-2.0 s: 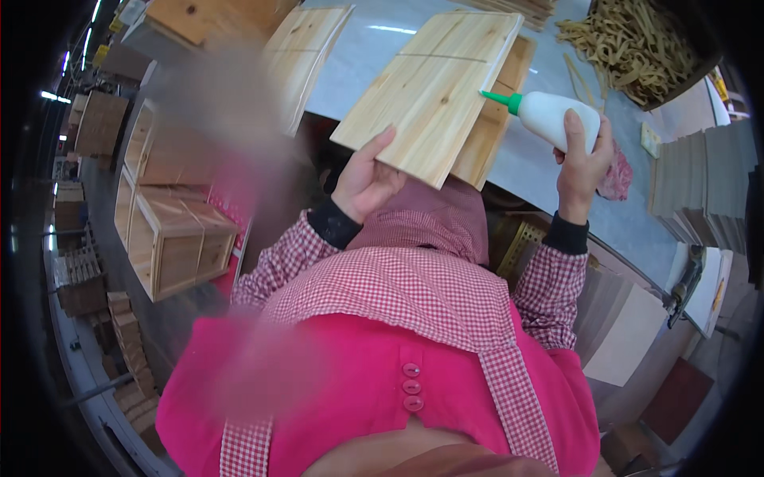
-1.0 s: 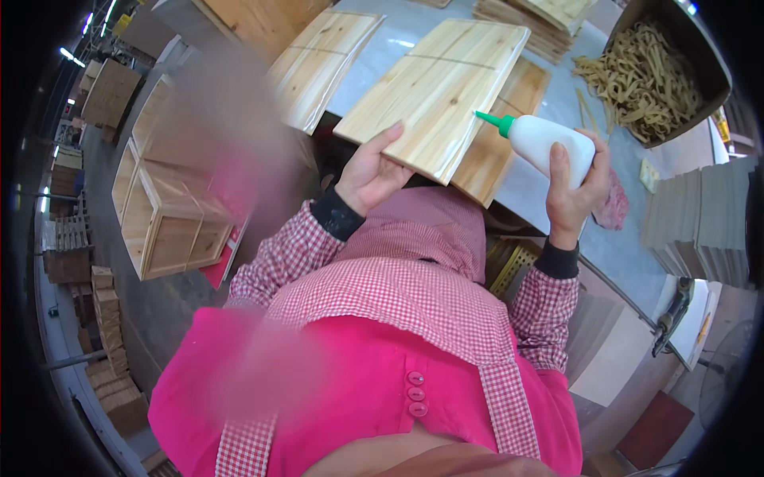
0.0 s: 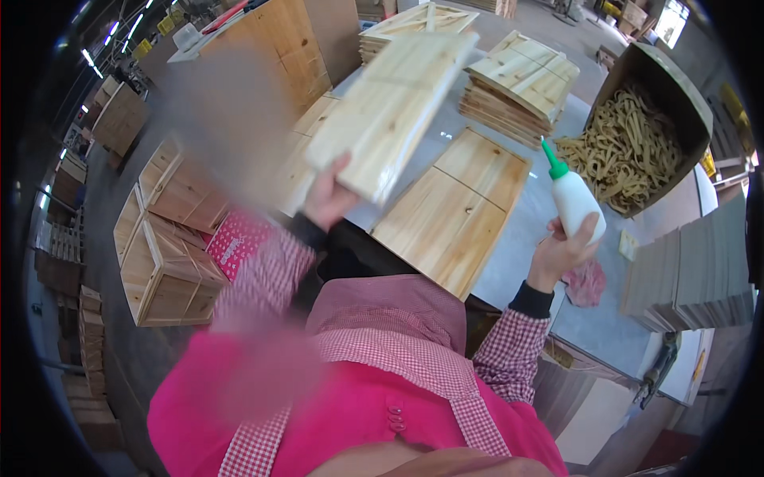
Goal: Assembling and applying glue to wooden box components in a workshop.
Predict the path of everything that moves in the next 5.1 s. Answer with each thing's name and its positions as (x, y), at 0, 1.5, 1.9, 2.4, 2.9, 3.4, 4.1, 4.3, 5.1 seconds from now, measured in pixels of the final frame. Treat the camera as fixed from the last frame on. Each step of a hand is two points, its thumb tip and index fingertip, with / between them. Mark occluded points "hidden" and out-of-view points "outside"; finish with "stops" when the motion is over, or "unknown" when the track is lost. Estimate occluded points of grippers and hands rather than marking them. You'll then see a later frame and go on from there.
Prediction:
white glue bottle with green nozzle: (574, 200) (556, 153) (500, 174) (505, 185) (548, 222) (564, 167) (539, 219) (527, 255) (543, 194)
pale grooved wooden panel: (392, 110) hidden hidden hidden hidden (392, 26) stops
amber-streaked grooved wooden panel: (454, 209) (450, 191) (438, 210) (436, 217) (442, 203) (451, 194) (440, 198) (436, 194) (442, 185)
left hand: (348, 150)/(360, 141) (399, 229)/(406, 242) (398, 248)/(411, 255) (411, 254)/(425, 256) (409, 237)/(425, 236) (399, 232)/(419, 231) (394, 221)/(411, 218) (395, 208)/(415, 206) (396, 209)/(415, 206)
right hand: (601, 210)/(589, 202) (552, 142)/(570, 133) (500, 168)/(515, 164) (498, 189)/(516, 174) (554, 222)/(563, 219) (583, 164)/(582, 169) (554, 219)/(558, 218) (536, 257)/(547, 248) (552, 195)/(568, 192)

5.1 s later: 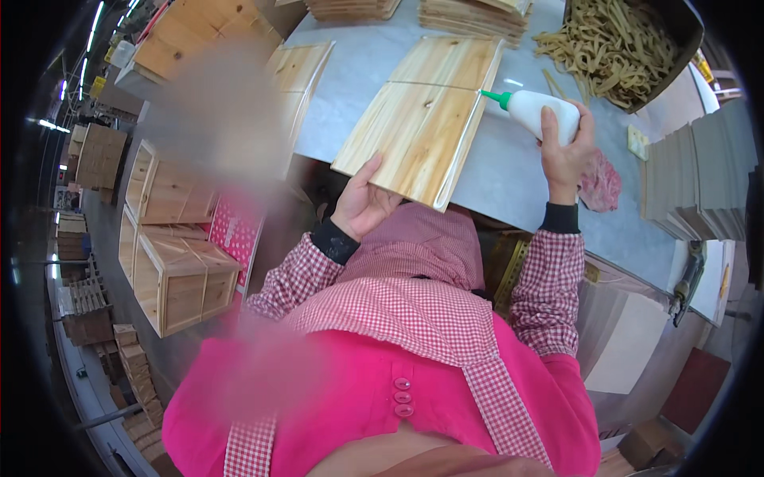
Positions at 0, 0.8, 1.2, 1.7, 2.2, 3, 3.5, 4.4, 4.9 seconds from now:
white glue bottle with green nozzle: (540, 114) (550, 95) (632, 147) (635, 173) stops
amber-streaked grooved wooden panel: (420, 119) (423, 116) (421, 103) (416, 110) (366, 116) (282, 131) (333, 127) (373, 77) (380, 75)
knotty grooved wooden panel: outside outside outside outside outside (456, 110) (444, 142) (454, 142) (454, 142)
left hand: (377, 155)/(399, 148) (381, 147)/(403, 144) (378, 142)/(401, 137) (370, 145)/(393, 140) (318, 174)/(337, 159) (245, 216)/(256, 188) (313, 197)/(298, 169) (367, 149)/(358, 135) (356, 147)/(341, 128)
right hand: (546, 110)/(565, 105) (560, 88)/(579, 89) (635, 152)/(642, 162) (605, 163)/(618, 165) (498, 22)/(511, 7) (459, 187)/(441, 149) (433, 228)/(422, 192) (570, 137)/(583, 124) (596, 139)/(611, 150)

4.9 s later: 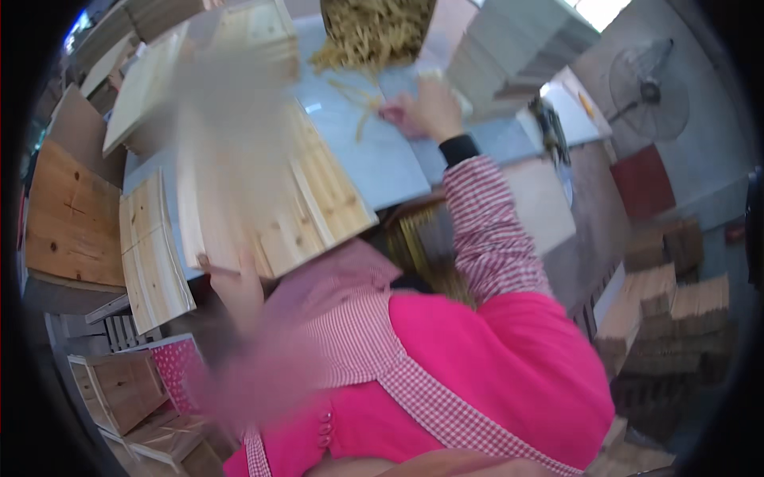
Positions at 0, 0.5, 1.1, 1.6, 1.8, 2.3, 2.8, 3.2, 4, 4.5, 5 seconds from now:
amber-streaked grooved wooden panel: (215, 179) (203, 188) (221, 207) (213, 214) (213, 212) (227, 205) (213, 195) (231, 215) (240, 232) stops
small thin square board: (543, 205) (526, 200) (265, 110) (246, 103) (246, 97) (252, 96) stops
larger thin square board: (540, 21) (540, 21) (540, 21) (540, 21) (540, 21) (540, 21) (540, 21) outside (332, 187) (337, 183) (275, 139)
left hand: (236, 250)/(215, 243) (233, 255)/(222, 251) (244, 267)/(243, 267) (244, 265)/(229, 254) (247, 266)/(230, 254) (267, 273)/(243, 258) (257, 269)/(239, 256) (282, 331)/(275, 318) (332, 202)/(345, 176) (365, 255)/(376, 240) (269, 319)/(255, 306)
right hand: (405, 102)/(423, 100) (503, 217)/(515, 200) (267, 95)/(271, 89) (235, 88)/(240, 83) (230, 89)/(236, 79) (237, 91)/(242, 74) (237, 72)/(242, 54) outside (383, 206)/(357, 191) (354, 167)/(351, 126) (301, 122)/(303, 95)

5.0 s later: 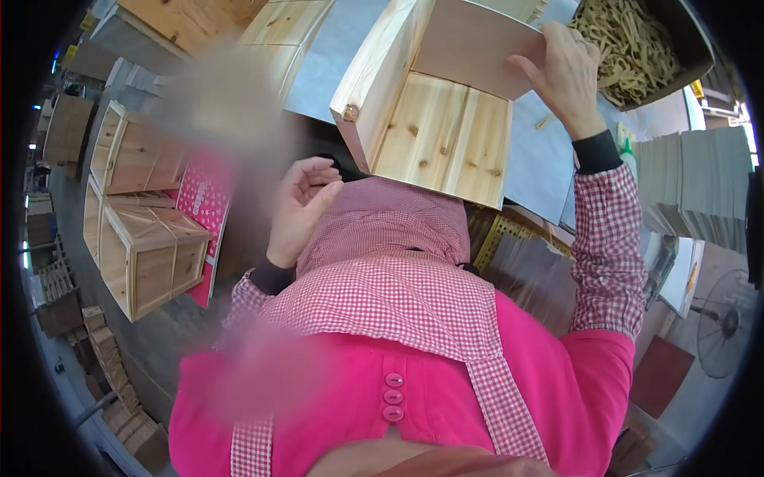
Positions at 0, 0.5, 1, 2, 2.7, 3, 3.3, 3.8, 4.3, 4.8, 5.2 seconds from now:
amber-streaked grooved wooden panel: (382, 78) (382, 69) (372, 66) (373, 62) (371, 59) (379, 66) (378, 61) (384, 59) (389, 54) (444, 70) (444, 70)
larger thin square board: (480, 48) (473, 44) (469, 40) (473, 34) (473, 36) (470, 44) (468, 40) (466, 44) (462, 44) (498, 77) (513, 82)
left hand: (338, 187)/(335, 165) (380, 159)/(365, 118) (380, 160)/(370, 151) (378, 151)/(374, 134) (373, 149)/(367, 134) (374, 166)/(365, 158) (373, 163)/(360, 161) (374, 160)/(364, 159) (378, 163)/(372, 155) outside outside
right hand: (522, 57)/(545, 40) (513, 46)/(531, 27) (509, 41)/(530, 21) (515, 36)/(541, 14) (513, 32)/(534, 7) (513, 42)/(536, 24) (489, 29)/(516, 13) (488, 32)/(513, 19) (488, 33)/(510, 18) (521, 71)/(541, 51) (526, 68)/(548, 33)

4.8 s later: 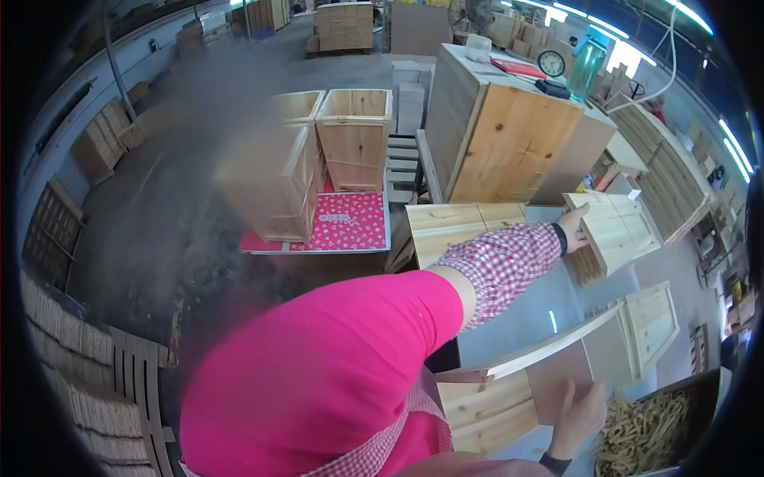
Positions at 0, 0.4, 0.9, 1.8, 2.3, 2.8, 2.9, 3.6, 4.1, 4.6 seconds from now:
pale grooved wooden panel: (615, 229) (632, 234) hidden (589, 447) (596, 430) (595, 428) (596, 416) (587, 409) (573, 413) (562, 417)
amber-streaked grooved wooden panel: (549, 352) (549, 352) (549, 352) (524, 267) (517, 263) (516, 271) (518, 270) (520, 284) (521, 309) (515, 312)
larger thin square board: (559, 382) (562, 392) (588, 348) (588, 348) (588, 348) (588, 348) (588, 348) (588, 348) (579, 363) (580, 363)
left hand: (593, 209)/(590, 222) (620, 219)/(621, 225) (623, 468)/(623, 473) (636, 277)/(636, 275) (630, 281)/(627, 279) (629, 283)/(625, 282) (629, 281)/(625, 281) (623, 294)/(620, 292) (592, 334)/(586, 325) (588, 334)/(583, 323)
right hand: (574, 391)/(594, 390) (578, 392)/(607, 385) (623, 469)/(632, 455) (534, 459)/(549, 462) (541, 445)/(548, 443) (542, 445)/(546, 443) (543, 440)/(548, 438) (525, 435)/(527, 439) (517, 434)/(523, 434) (506, 436)/(523, 434)

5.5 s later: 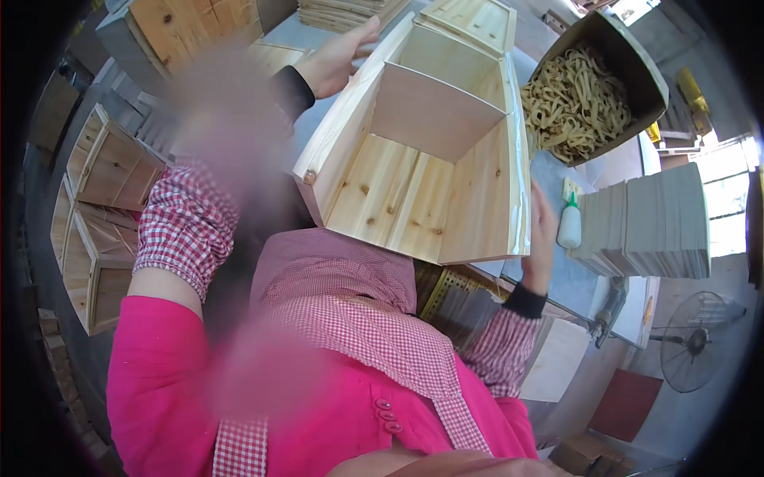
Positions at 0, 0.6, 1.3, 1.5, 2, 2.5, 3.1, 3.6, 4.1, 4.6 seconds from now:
pale grooved wooden panel: (493, 167) (493, 164) (541, 189) (541, 189) (528, 319) (460, 237) stops
amber-streaked grooved wooden panel: (344, 125) (333, 123) (307, 189) stops
framed grooved wooden panel: (277, 57) (277, 57) (242, 132) (235, 130) (332, 16) (461, 77) (377, 136) (412, 116) (444, 106) (448, 106)
left hand: (379, 21)/(389, 41) (388, 29)/(402, 46) (213, 184)/(219, 185) (217, 163)/(235, 154) (299, 153)/(288, 98) (413, 199)/(434, 146) (294, 198)/(296, 139) (306, 165)/(318, 117) (287, 140)/(303, 98) (275, 123)/(307, 65)
right hand: (526, 196)/(524, 177) (510, 99)/(487, 102) (599, 219)/(581, 210) (616, 233)/(597, 219) (517, 443)/(569, 387) (529, 212)/(503, 147) (445, 215)/(396, 167) (447, 188)/(419, 154) (506, 216)/(542, 172) (546, 168)/(561, 161)

